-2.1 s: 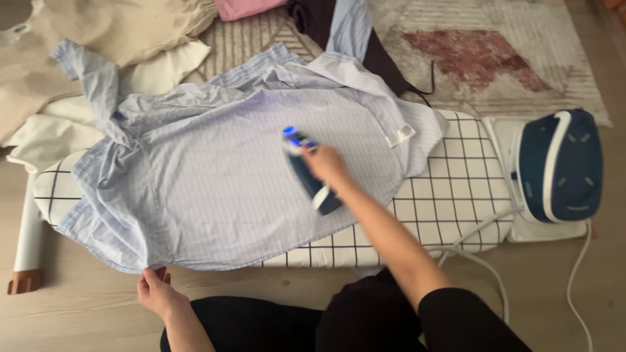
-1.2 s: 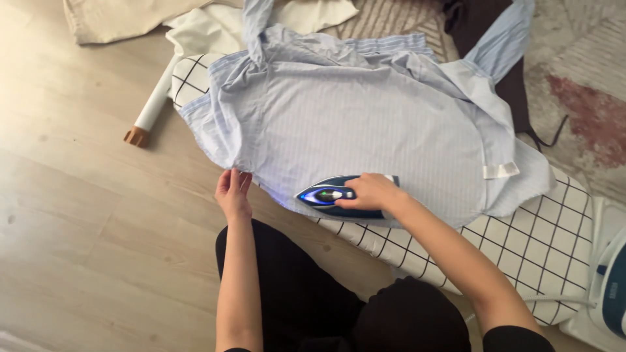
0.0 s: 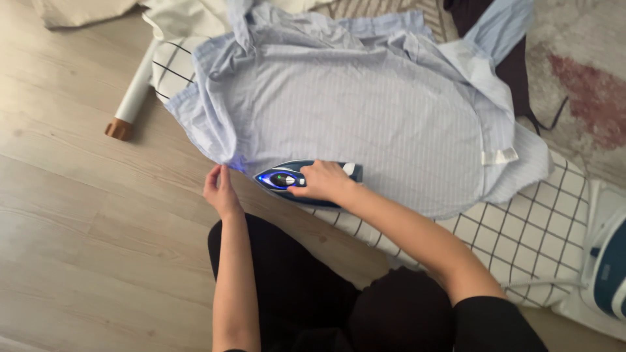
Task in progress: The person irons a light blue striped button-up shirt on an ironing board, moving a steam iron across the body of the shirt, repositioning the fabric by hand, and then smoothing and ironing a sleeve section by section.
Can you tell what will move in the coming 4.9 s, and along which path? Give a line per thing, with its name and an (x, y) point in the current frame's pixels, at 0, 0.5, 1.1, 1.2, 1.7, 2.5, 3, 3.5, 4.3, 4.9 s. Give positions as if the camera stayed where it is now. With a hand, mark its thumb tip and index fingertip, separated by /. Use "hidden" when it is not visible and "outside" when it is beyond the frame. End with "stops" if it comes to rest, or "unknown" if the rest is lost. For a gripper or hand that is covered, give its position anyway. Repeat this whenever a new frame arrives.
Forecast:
blue and white steam iron: (309, 182) (430, 204) (356, 202) (342, 193) (472, 186) (375, 160) (465, 171) (454, 163) (310, 150) (462, 175)
light blue striped shirt: (352, 117) (349, 124) (351, 132) (355, 128) (355, 128) (353, 128) (349, 127) (345, 130) (353, 127) (348, 122)
left hand: (224, 166)/(222, 165) (222, 168)/(221, 169) (222, 172)/(220, 173) (224, 172)/(222, 171) (226, 171)/(223, 171) (212, 173)/(212, 173) (211, 175)/(213, 172) (222, 180)/(211, 178) (218, 172)/(213, 170) (219, 162)/(213, 163)
right hand: (289, 191)/(310, 181) (429, 218)/(437, 203) (340, 220)/(352, 203) (322, 206)/(337, 194) (477, 164)/(480, 179) (360, 157)/(374, 150) (473, 145)/(478, 164) (466, 134)/(465, 159) (284, 140)/(309, 141) (475, 146)/(472, 171)

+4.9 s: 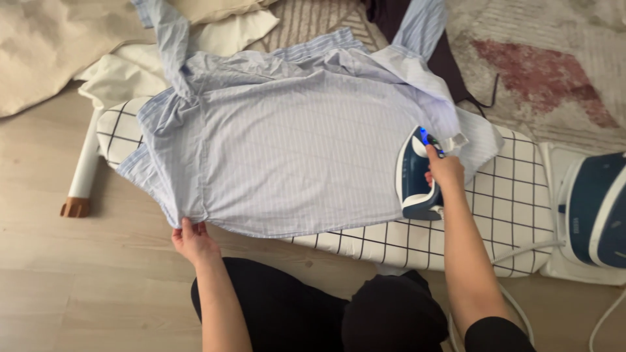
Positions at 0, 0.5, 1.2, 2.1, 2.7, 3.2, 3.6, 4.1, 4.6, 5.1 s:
blue and white steam iron: (422, 174) (336, 177) (436, 205) (427, 210) (546, 174) (532, 213) (533, 216) (550, 226) stops
light blue striped shirt: (303, 149) (300, 150) (293, 151) (316, 164) (316, 164) (316, 164) (316, 164) (316, 163) (352, 162) (390, 259)
left hand: (183, 220)/(178, 222) (178, 225)/(173, 226) (178, 219)/(167, 222) (316, 242)/(314, 228) (337, 245)/(339, 232) (356, 241)/(354, 222) (277, 206)/(268, 200) (199, 213)/(192, 225) (161, 183)/(111, 170) (184, 286)/(210, 260)
right hand: (425, 145)/(429, 167) (309, 160)/(328, 166) (420, 186)/(432, 190) (409, 193)/(421, 193) (527, 184)/(551, 186) (509, 221)/(531, 229) (507, 226)/(529, 227) (431, 181)/(432, 187) (512, 140)/(577, 123) (571, 208)/(547, 197)

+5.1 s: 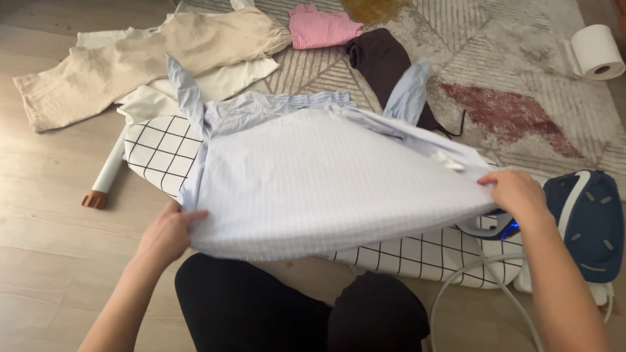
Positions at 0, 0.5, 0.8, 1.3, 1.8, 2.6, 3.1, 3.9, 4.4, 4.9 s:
light blue striped shirt: (328, 181) (329, 192) (324, 184) (324, 183) (330, 176) (327, 173) (326, 168) (321, 175) (324, 175) (325, 164)
left hand: (183, 227)/(205, 212) (232, 275)/(232, 279) (248, 269)/(266, 264) (267, 179)/(262, 161) (284, 186)/(289, 180) (243, 170)/(240, 178) (200, 167)/(198, 163) (255, 168)/(247, 157) (251, 168)/(242, 158) (250, 188)/(243, 178)
right hand: (497, 184)/(480, 178) (475, 224)/(478, 226) (456, 228)/(457, 232) (379, 156)/(381, 148) (376, 148)/(383, 141) (268, 183)/(258, 174) (243, 199)/(233, 181) (375, 147)/(379, 141) (389, 155)/(392, 146) (387, 164)/(394, 154)

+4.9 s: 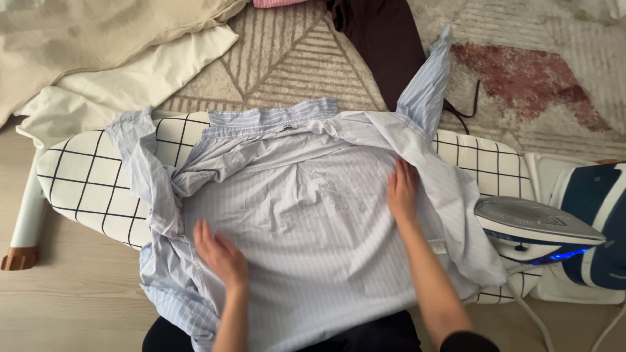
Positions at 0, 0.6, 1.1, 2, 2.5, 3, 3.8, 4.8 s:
blue and white steam iron: (536, 233) (536, 233) (536, 233) (536, 233) (536, 233) (536, 233) (536, 233) (545, 203)
light blue striped shirt: (313, 225) (312, 240) (309, 248) (314, 255) (309, 256) (307, 246) (314, 249) (317, 237)
left hand: (219, 233)/(206, 222) (226, 257)/(195, 254) (293, 263)/(292, 242) (314, 268)/(315, 264) (348, 290)/(349, 273) (344, 282)/(347, 275) (341, 230)/(344, 216) (321, 204)/(316, 184)
right hand: (390, 175)/(398, 160) (401, 210)/(424, 194) (373, 242)/(369, 227) (388, 259)/(385, 250) (414, 269)/(408, 260) (397, 257)/(387, 247) (425, 262)/(421, 252) (556, 217)/(582, 200)

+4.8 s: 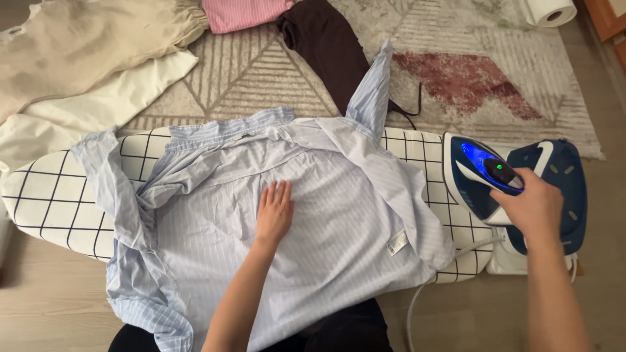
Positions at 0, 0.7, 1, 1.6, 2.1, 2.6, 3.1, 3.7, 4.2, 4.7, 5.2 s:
blue and white steam iron: (481, 179) (348, 204) (347, 205) (316, 197) (332, 202) (333, 200) (332, 198) (324, 204) (337, 192) (327, 196) (346, 189)
light blue striped shirt: (279, 230) (279, 230) (279, 230) (279, 230) (286, 216) (288, 208) (285, 205) (287, 204) (291, 199) (291, 205) (286, 210)
left hand: (293, 200)/(287, 181) (284, 192)/(273, 168) (284, 196)/(271, 165) (271, 198)/(266, 173) (260, 186)/(262, 158) (260, 169)/(270, 157) (249, 164)/(257, 147) (298, 153)/(316, 144) (298, 139)/(308, 128) (301, 137)/(312, 125) (300, 138)/(317, 122)
right hand: (492, 191)/(511, 174) (345, 198)/(356, 185) (339, 190)/(347, 189) (306, 182)/(324, 187) (325, 186)/(340, 189) (325, 186)/(340, 187) (325, 183)/(340, 186) (308, 188)/(326, 190) (326, 174)/(342, 181) (317, 173)/(329, 191) (345, 161)/(355, 180)

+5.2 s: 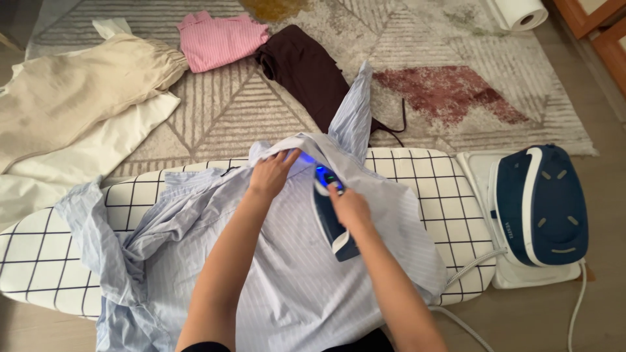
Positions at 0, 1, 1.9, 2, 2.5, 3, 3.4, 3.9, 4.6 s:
blue and white steam iron: (335, 212) (312, 239) (290, 238) (291, 236) (359, 207) (330, 244) (345, 214) (305, 238) (256, 262)
light blue striped shirt: (271, 252) (271, 256) (277, 265) (275, 264) (272, 258) (270, 262) (271, 265) (263, 283) (278, 265)
left hand: (283, 168)/(297, 149) (288, 173)/(307, 146) (246, 219)/(245, 202) (244, 219)/(243, 202) (249, 221)/(239, 200) (258, 230)/(243, 209) (215, 249)/(197, 234) (188, 270)/(172, 250) (165, 267)/(160, 237)
right hand: (330, 184)/(343, 201) (296, 211)/(313, 232) (275, 216)/(294, 233) (277, 217)/(296, 230) (355, 183)/(367, 203) (317, 234)/(336, 229) (334, 192)/(348, 203) (288, 223)/(303, 225) (243, 253)/(255, 253)

